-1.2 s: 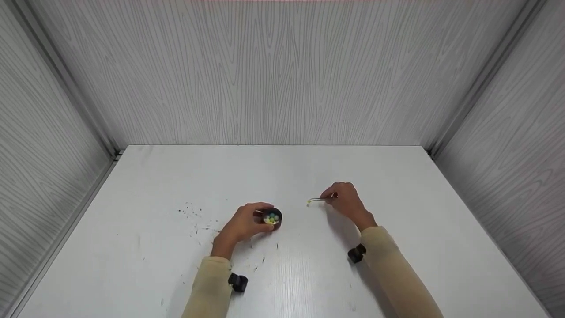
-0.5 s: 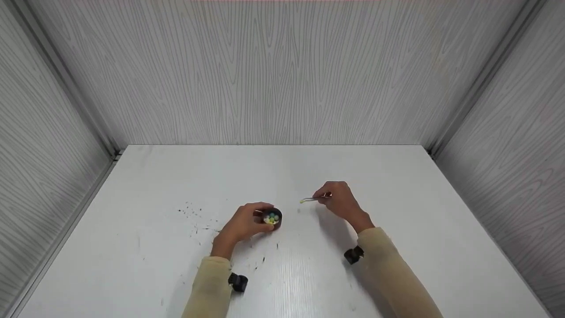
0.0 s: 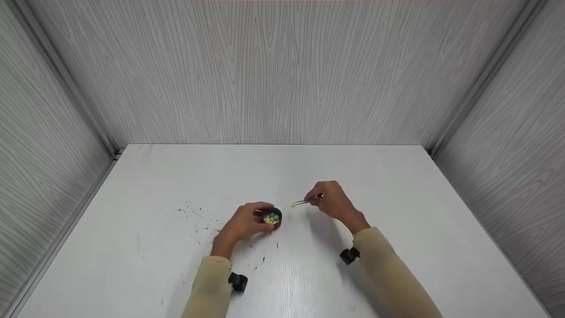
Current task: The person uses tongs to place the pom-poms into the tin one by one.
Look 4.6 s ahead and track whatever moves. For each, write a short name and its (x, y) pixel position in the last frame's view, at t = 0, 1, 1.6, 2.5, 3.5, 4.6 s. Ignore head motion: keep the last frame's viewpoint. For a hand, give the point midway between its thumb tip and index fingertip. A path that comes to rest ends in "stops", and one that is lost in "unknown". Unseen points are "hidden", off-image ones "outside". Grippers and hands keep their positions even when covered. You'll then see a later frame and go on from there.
curved metal tweezers: (308, 200) (291, 204) (290, 205) (289, 209) (317, 195) (357, 191)
small yellow pom-pom: (293, 205) (278, 212) (279, 214) hidden hidden hidden
right hand: (304, 196) (288, 198) (286, 200) (285, 203) (313, 192) (354, 187)

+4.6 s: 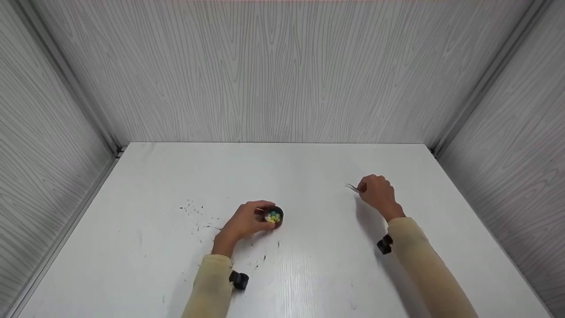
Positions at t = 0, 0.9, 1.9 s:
curved metal tweezers: (358, 190) (373, 192) (387, 195)
right hand: (356, 186) (370, 188) (383, 187)

